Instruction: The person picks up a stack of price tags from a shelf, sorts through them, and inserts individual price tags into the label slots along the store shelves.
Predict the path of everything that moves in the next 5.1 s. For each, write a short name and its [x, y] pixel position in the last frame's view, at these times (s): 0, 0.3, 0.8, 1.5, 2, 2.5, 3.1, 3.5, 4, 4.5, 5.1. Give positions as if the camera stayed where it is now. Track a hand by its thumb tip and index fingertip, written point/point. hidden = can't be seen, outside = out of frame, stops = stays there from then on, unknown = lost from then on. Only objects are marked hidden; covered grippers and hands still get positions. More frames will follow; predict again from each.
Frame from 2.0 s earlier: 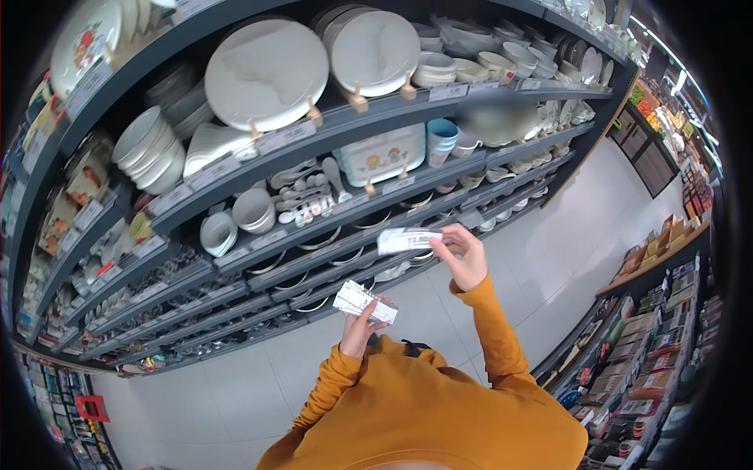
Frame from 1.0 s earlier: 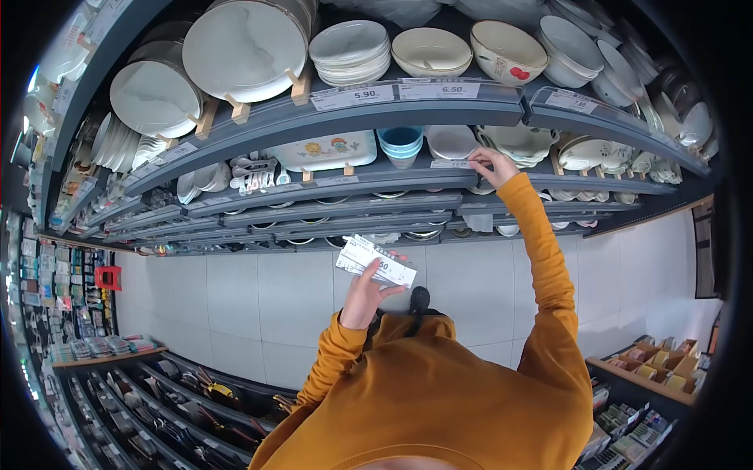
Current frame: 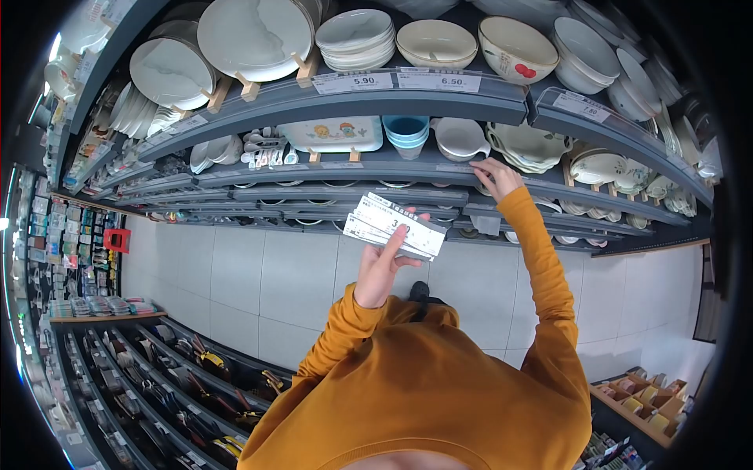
stack of white price tags: [394, 229] [391, 227] [373, 226] [371, 248] [395, 256] [474, 261] [487, 266] [459, 256] [389, 277] [246, 319] [161, 354]
white price tag marked 3.50: [399, 224] [398, 222] [391, 218] [475, 130] [592, 118] [638, 121] [634, 136] [634, 136] [634, 136] hidden hidden
white price tag marked 87.80: hidden hidden hidden [379, 250] [403, 259] [482, 267] [497, 269] [488, 254] [417, 269] [255, 319] [162, 349]
left hand: [401, 227]/[409, 210] [402, 228]/[408, 222] [395, 229]/[396, 219] [378, 250]/[387, 232] [401, 259]/[412, 247] [482, 266]/[493, 249] [498, 269]/[510, 252] [483, 263]/[489, 243] [407, 281]/[423, 257] [243, 324]/[269, 312] [156, 353]/[159, 338]
right hand: [478, 173]/[477, 165] [463, 195]/[455, 192] [417, 222]/[419, 221] [500, 148]/[499, 132] [617, 141]/[618, 128] [656, 135]/[654, 125] [661, 154]/[662, 148] [511, 270]/[518, 258] [457, 287]/[463, 278] [273, 333]/[277, 329] [167, 348]/[167, 342]

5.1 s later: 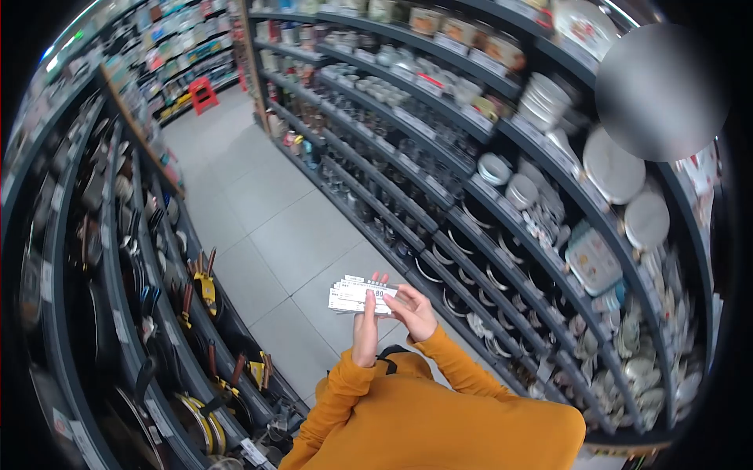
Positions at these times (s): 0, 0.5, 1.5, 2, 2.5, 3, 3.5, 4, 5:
stack of white price tags: [361, 296] [297, 241] [226, 145] [211, 123] [244, 94] [251, 87] [232, 80] [218, 90] [217, 74]
white price tag marked 87.80: [369, 293] [303, 239] [231, 144] [217, 120] [249, 92] [256, 86] [237, 79] [226, 92] [228, 73]
white price tag marked 33.80: hidden hidden hidden hidden hidden hidden hidden [219, 90] [218, 74]
left hand: [369, 291]/[378, 275] [296, 242]/[290, 233] [233, 146]/[234, 142] [216, 120]/[218, 123] [248, 91]/[251, 92] [252, 86]/[256, 88] [232, 80]/[235, 82] [218, 89]/[220, 94] [219, 71]/[220, 76]
right hand: [388, 300]/[385, 290] [321, 240]/[317, 239] [242, 146]/[241, 149] [223, 121]/[225, 123] [254, 93]/[256, 96] [253, 89]/[255, 91] [232, 82]/[234, 85] [220, 94]/[223, 97] [225, 75]/[230, 74]

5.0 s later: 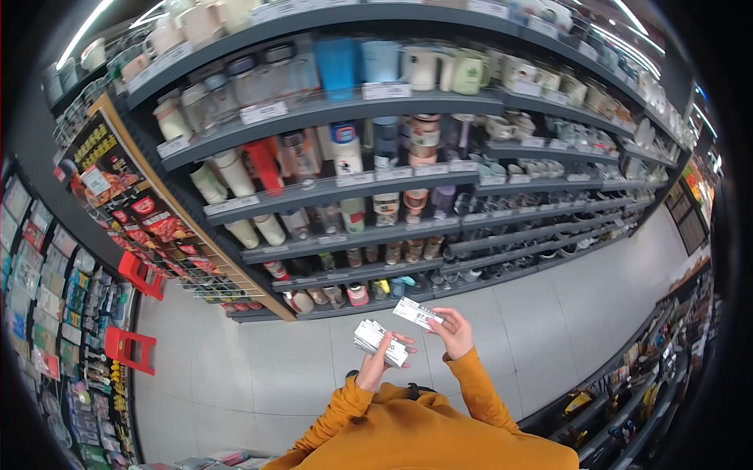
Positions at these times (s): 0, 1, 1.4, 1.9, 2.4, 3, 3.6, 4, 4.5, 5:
stack of white price tags: [381, 343] [293, 337] [292, 335] [294, 331] [293, 324] [299, 314] [314, 309] [319, 303] [302, 284] [285, 279]
white price tag marked 87.80: [418, 314] [318, 236] [315, 236] [314, 233] [356, 208] [371, 228] [356, 227] stops
white price tag marked 33.80: [384, 342] [295, 335] [294, 333] [296, 330] [295, 322] [301, 313] [316, 307] [321, 301] [306, 281] [292, 270]
left hand: [387, 334]/[404, 339] [304, 333]/[314, 327] [301, 336]/[312, 325] [301, 329]/[313, 321] [299, 322]/[311, 315] [304, 313]/[318, 305] [320, 304]/[329, 298] [327, 298]/[336, 293] [310, 277]/[317, 272] [297, 273]/[305, 267]
right hand: [431, 323]/[432, 310] [328, 247]/[331, 226] [323, 252]/[327, 227] [321, 246]/[325, 223] [367, 218]/[371, 202] [381, 232]/[382, 225] [365, 226]/[366, 223] [364, 230]/[364, 229] [349, 254]/[346, 253] [316, 270]/[319, 265]

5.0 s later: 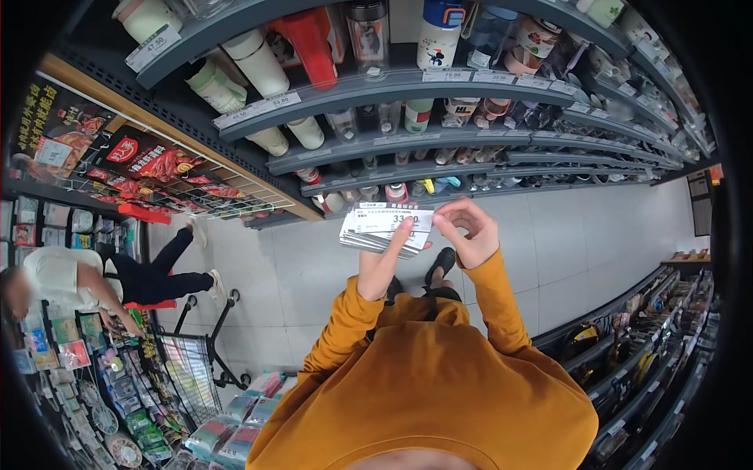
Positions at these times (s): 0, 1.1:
stack of white price tags: [382, 231] [357, 239]
white price tag marked 33.80: [394, 219] [392, 166]
left hand: [406, 224]/[410, 210] [369, 232]/[381, 210]
right hand: [437, 222]/[439, 213] [419, 168]/[419, 159]

